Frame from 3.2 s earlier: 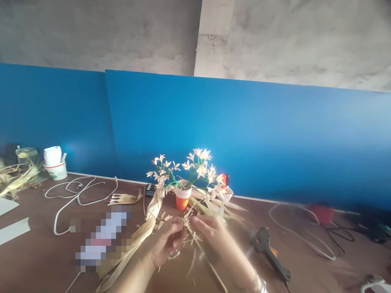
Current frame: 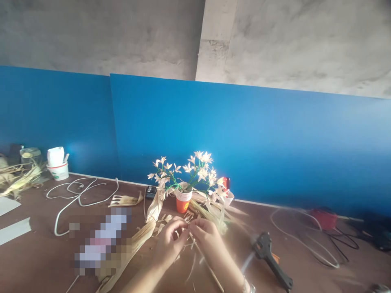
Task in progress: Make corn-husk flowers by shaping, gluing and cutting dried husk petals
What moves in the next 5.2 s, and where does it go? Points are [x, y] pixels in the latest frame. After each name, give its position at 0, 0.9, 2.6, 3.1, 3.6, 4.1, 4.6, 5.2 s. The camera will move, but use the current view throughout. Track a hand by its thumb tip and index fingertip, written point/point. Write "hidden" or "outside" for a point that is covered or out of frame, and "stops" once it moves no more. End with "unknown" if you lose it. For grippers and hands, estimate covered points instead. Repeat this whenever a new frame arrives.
small husk flower: [188, 227] [187, 225] [199, 218] [196, 221] [194, 224] [191, 228] stops
left hand: [189, 228]/[190, 233] [174, 214]/[173, 222] [177, 219]/[175, 214] [171, 197]/[174, 194] [183, 227]/[184, 227] [192, 229]/[190, 234] [189, 228]/[190, 221] [193, 228]/[194, 218]
right hand: [188, 224]/[189, 231] [193, 228]/[192, 230] [204, 229]/[198, 233] [199, 235]/[195, 244] [203, 234]/[199, 241] [196, 237]/[196, 245] [196, 230]/[187, 227] [196, 225]/[197, 233]

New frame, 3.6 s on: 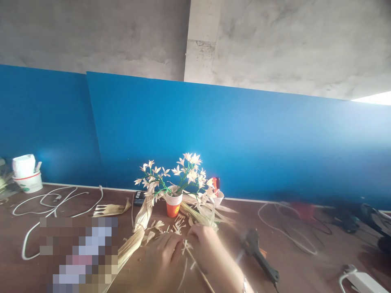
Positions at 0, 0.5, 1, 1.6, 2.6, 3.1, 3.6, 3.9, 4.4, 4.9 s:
left hand: [172, 234]/[173, 233] [182, 235]/[180, 240] [179, 233]/[181, 226] [183, 234]/[184, 223] [186, 230]/[180, 238] [186, 236]/[181, 231] [192, 239]/[189, 250] [200, 265]/[199, 257] [158, 231]/[164, 233] [187, 239]/[187, 239]
right hand: [194, 238]/[190, 246] [186, 242]/[186, 251] [186, 235]/[177, 233] [187, 229]/[188, 238] [190, 230]/[187, 232] [190, 229]/[189, 238] [189, 234]/[191, 242] [199, 226]/[206, 235] [198, 225]/[206, 234] [184, 228]/[185, 237]

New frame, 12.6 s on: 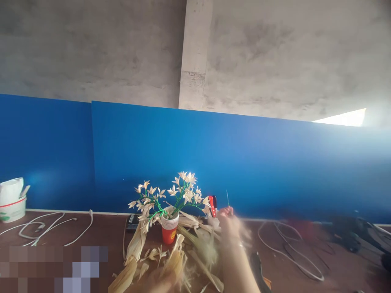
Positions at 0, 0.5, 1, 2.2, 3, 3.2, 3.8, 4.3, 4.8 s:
fringed corn husk piece: [175, 260] [173, 259] [171, 258] [167, 255] [170, 257] [129, 251] [116, 245] [108, 262] [108, 262]
wide corn husk sheet: hidden hidden hidden hidden hidden hidden hidden [151, 260] [154, 270]
black-handled scissors: hidden hidden hidden outside outside outside outside [181, 278] hidden
husk flower sprig on green stem: hidden [192, 179] [176, 200] [175, 210] [175, 210] [175, 210] hidden hidden hidden

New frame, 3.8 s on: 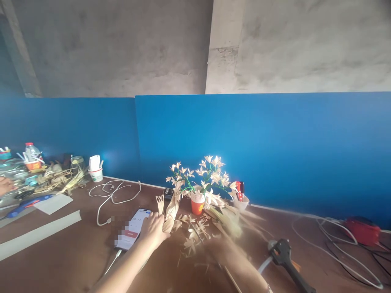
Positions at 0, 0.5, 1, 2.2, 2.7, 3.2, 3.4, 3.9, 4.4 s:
wide corn husk sheet: hidden [184, 221] [187, 227] [169, 207] [185, 210] [172, 205] [176, 207] stops
black-handled scissors: [205, 248] [208, 238] hidden [200, 250] [195, 245] [190, 240] stops
left hand: [167, 232]/[166, 223] [178, 222]/[186, 226] [181, 234]/[193, 234] [178, 213]/[175, 211] [193, 222]/[194, 225] [181, 214]/[180, 218] [184, 216]/[184, 216] [184, 217]/[183, 217] [185, 216]/[186, 220]
right hand: [207, 255]/[201, 245] [211, 244]/[205, 244] unknown

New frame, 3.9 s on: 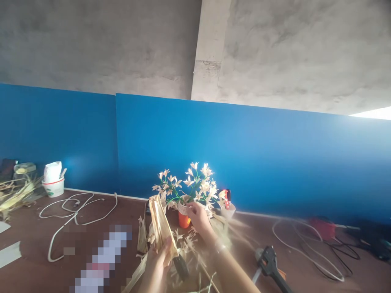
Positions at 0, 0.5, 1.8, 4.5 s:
wide corn husk sheet: [161, 225] [162, 227] [150, 235] [173, 234]
black-handled scissors: [181, 267] [178, 264] [188, 252] [193, 247]
left hand: [172, 236]/[169, 235] [173, 235]/[173, 238] [169, 234]/[169, 236] [189, 249]/[184, 256]
right hand: [187, 210]/[185, 209] [181, 246]/[178, 247] [182, 276]/[184, 265] [183, 255]/[184, 266]

